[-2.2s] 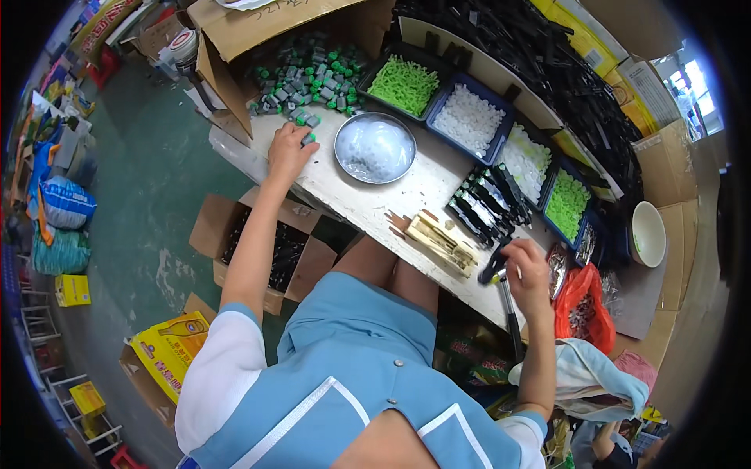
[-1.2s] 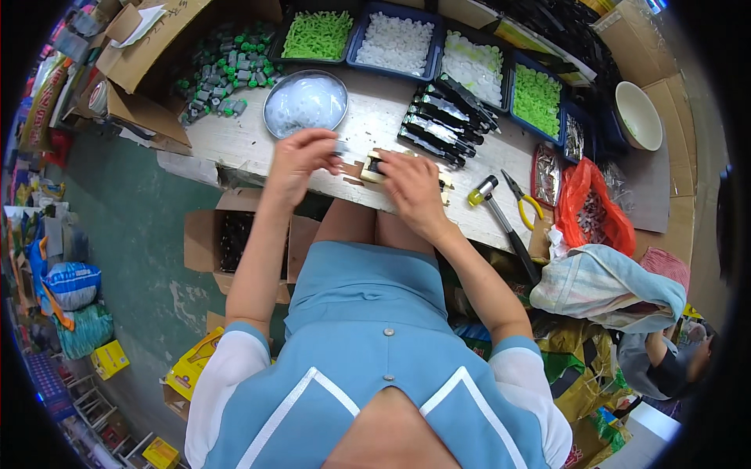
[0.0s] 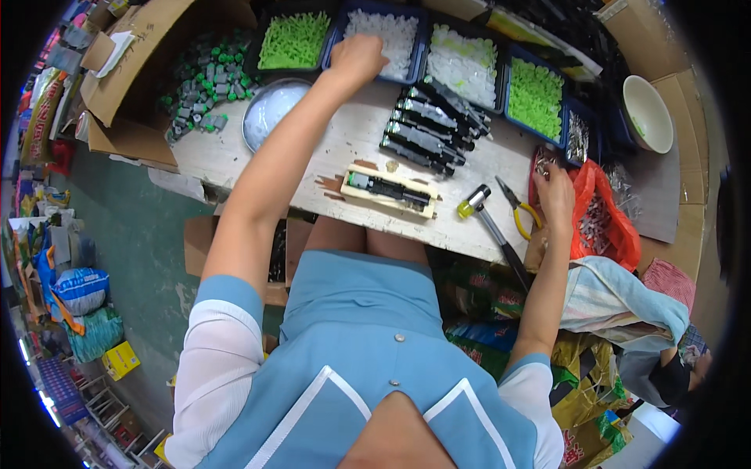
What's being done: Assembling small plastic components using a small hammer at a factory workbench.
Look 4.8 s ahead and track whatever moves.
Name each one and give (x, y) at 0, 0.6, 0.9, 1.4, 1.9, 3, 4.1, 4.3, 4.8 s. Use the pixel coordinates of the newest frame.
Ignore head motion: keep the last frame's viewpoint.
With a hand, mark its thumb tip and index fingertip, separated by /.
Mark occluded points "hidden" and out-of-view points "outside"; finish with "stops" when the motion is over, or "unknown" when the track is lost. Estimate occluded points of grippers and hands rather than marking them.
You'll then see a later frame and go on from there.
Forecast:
black plastic housing half: (394, 191) (394, 191) (394, 191) (394, 191) (394, 191) (373, 187) (410, 195) stops
small white plastic gear: hidden hidden (382, 42) (402, 189) (389, 187) (375, 177) hidden hidden hidden
thin metal pin: hidden (542, 172) (557, 172) (413, 183) (395, 180) hidden hidden hidden hidden
small white plastic gear: hidden hidden hidden hidden hidden hidden hidden (454, 57) (431, 194)
thin metal pin: hidden hidden hidden hidden hidden hidden hidden (549, 176) (441, 183)
left hand: (384, 60)/(374, 55) (370, 47)/(374, 43) (378, 42)/(375, 38) (398, 194)/(407, 182) (386, 194)/(393, 174) (375, 181)/(375, 170) (437, 57)/(443, 56) (456, 52)/(459, 49) (424, 194)/(426, 188)
right hand: (540, 172)/(546, 168) (549, 175)/(549, 169) (561, 173)/(561, 170) (421, 180)/(420, 177) (402, 183)/(403, 177) (391, 182)/(389, 178) (550, 181)/(549, 176) (551, 181)/(552, 174) (451, 173)/(454, 167)

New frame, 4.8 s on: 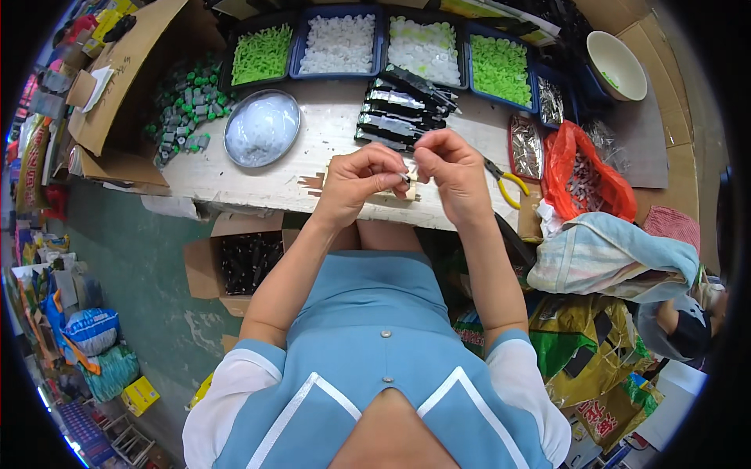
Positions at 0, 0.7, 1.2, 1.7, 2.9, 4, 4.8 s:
black plastic housing half: (400, 182) (400, 182) (363, 177) stops
small white plastic gear: (406, 176) (374, 180) (369, 179) (366, 180) hidden hidden hidden
thin metal pin: (413, 163) (377, 174) hidden hidden hidden hidden hidden
left hand: (399, 177)/(400, 171) (370, 183)/(372, 178) (359, 187)/(360, 169) (358, 190)/(362, 171) stops
right hand: (421, 152)/(423, 146) (381, 174)/(383, 164) (378, 185)/(377, 180) stops

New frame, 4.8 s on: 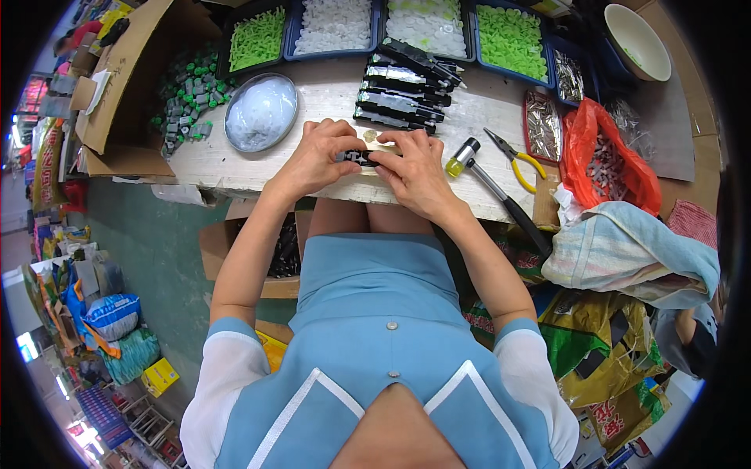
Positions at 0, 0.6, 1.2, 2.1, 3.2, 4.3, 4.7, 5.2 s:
black plastic housing half: (366, 158) (376, 162) (376, 162) (376, 162) (376, 162) (369, 159) (368, 159) (381, 162)
small green plastic gear: hidden hidden hidden (407, 164) (389, 184) (376, 157) (370, 156) hidden
thin metal pin: hidden hidden (537, 131) (416, 161) (390, 180) hidden hidden hidden
left hand: (356, 172)/(362, 152) (472, 81)/(474, 73) (507, 46)/(508, 40) (400, 165)/(415, 156) (389, 187)/(401, 184) (350, 156)/(349, 142) (365, 166)/(363, 162) (374, 166)/(375, 152)
right hand: (383, 171)/(376, 159) (545, 130)/(547, 124) (542, 136)/(540, 132) (438, 159)/(426, 153) (405, 184)/(394, 179) (387, 162)/(387, 160) (383, 162)/(381, 159) (427, 151)/(426, 147)

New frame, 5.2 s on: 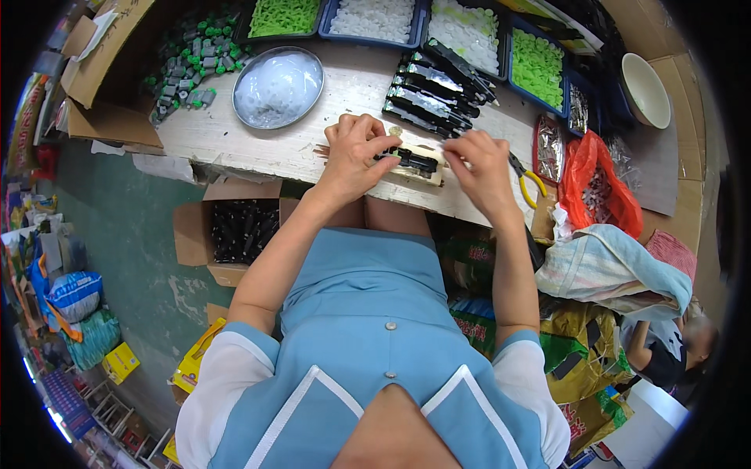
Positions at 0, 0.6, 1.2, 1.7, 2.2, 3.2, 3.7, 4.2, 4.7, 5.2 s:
black plastic housing half: (407, 159) (407, 160) (390, 153) (390, 153) (390, 153) (390, 153) (390, 153) (390, 153) (409, 162) (406, 159)
thin green plastic link: hidden hidden hidden (266, 3) (262, 1) (278, 108) (369, 135) (380, 150) (410, 156) (403, 153)
small grey plastic slider: hidden hidden hidden hidden hidden (495, 163) (449, 160) (390, 158) (430, 165) (422, 159)
left hand: (393, 162)/(396, 148) (396, 167)/(398, 155) (301, 19)/(299, 4) (266, 9)/(270, 3) (261, 7)/outside (275, 110)/(277, 100) (358, 129)/(362, 122) (375, 138)/(380, 135) (389, 162)/(393, 143) (389, 163)/(392, 143)
right hand: (449, 156)/(449, 152) (583, 200)/(587, 191) (578, 189)/(583, 183) (580, 184)/(585, 180) (580, 178)/(585, 174) (496, 163)/(500, 147) unknown

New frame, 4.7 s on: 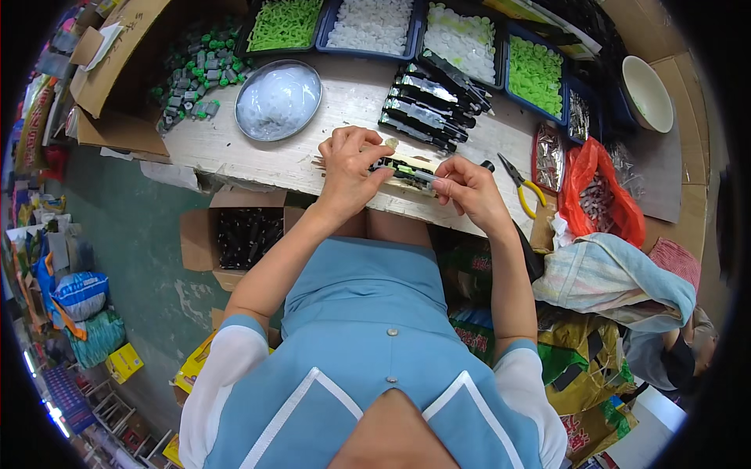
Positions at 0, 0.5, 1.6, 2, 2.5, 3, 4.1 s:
black plastic housing cover: hidden hidden hidden hidden hidden outside (441, 125)
left hand: (387, 174)/(390, 155) (387, 175)/(390, 155) (383, 179)/(383, 174) (385, 180)/(386, 176) (386, 182)/(385, 177) (381, 185)/(382, 180) (372, 175)/(373, 145)
right hand: (434, 182)/(438, 181) (426, 176)/(432, 177) (475, 116)/(483, 122) outside outside outside (447, 156)/(453, 130)

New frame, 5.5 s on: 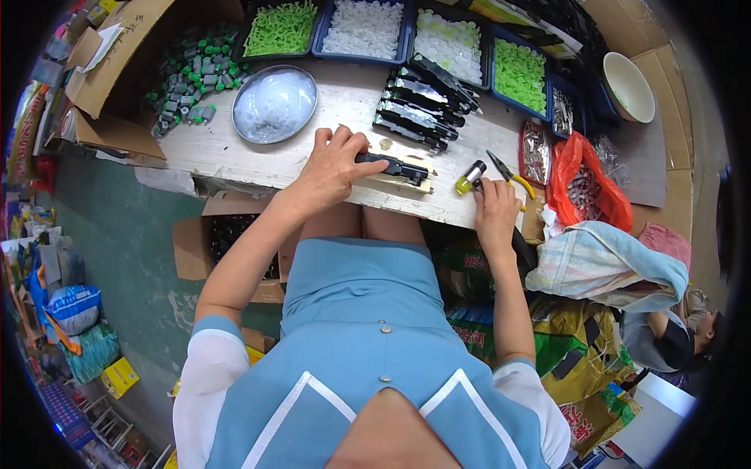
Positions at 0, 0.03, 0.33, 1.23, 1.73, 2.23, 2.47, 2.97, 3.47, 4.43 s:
small hammer with yellow tip: (496, 211) (497, 211) (470, 217) (463, 206) (438, 186) (432, 154) (413, 165) (484, 205) stops
black plastic housing half: (392, 171) (393, 172) (393, 170) (395, 170) (383, 167) (382, 168) (375, 165) (394, 170) (428, 108) (415, 87)
black plastic housing cover: (393, 166) (394, 168) (394, 167) (395, 166) (382, 163) (382, 164) (375, 162) (394, 166) (428, 104) (415, 84)
left hand: (352, 169)/(386, 166) (351, 169)/(385, 166) (348, 167)/(389, 165) (361, 169)/(387, 165) (352, 164)/(377, 127) (380, 197)/(391, 179) (385, 203)/(392, 185) (371, 171)/(386, 158) (418, 116)/(428, 109) (223, 121)/(211, 113)
right hand: (478, 196)/(484, 181) (478, 195)/(483, 180) (444, 186)/(448, 171) (425, 181)/(435, 179) (409, 160)/(415, 159) (400, 133)/(405, 133) (380, 145)/(390, 146) (462, 174)/(466, 167) (498, 82)/(498, 72) (496, 42)/(508, 38)

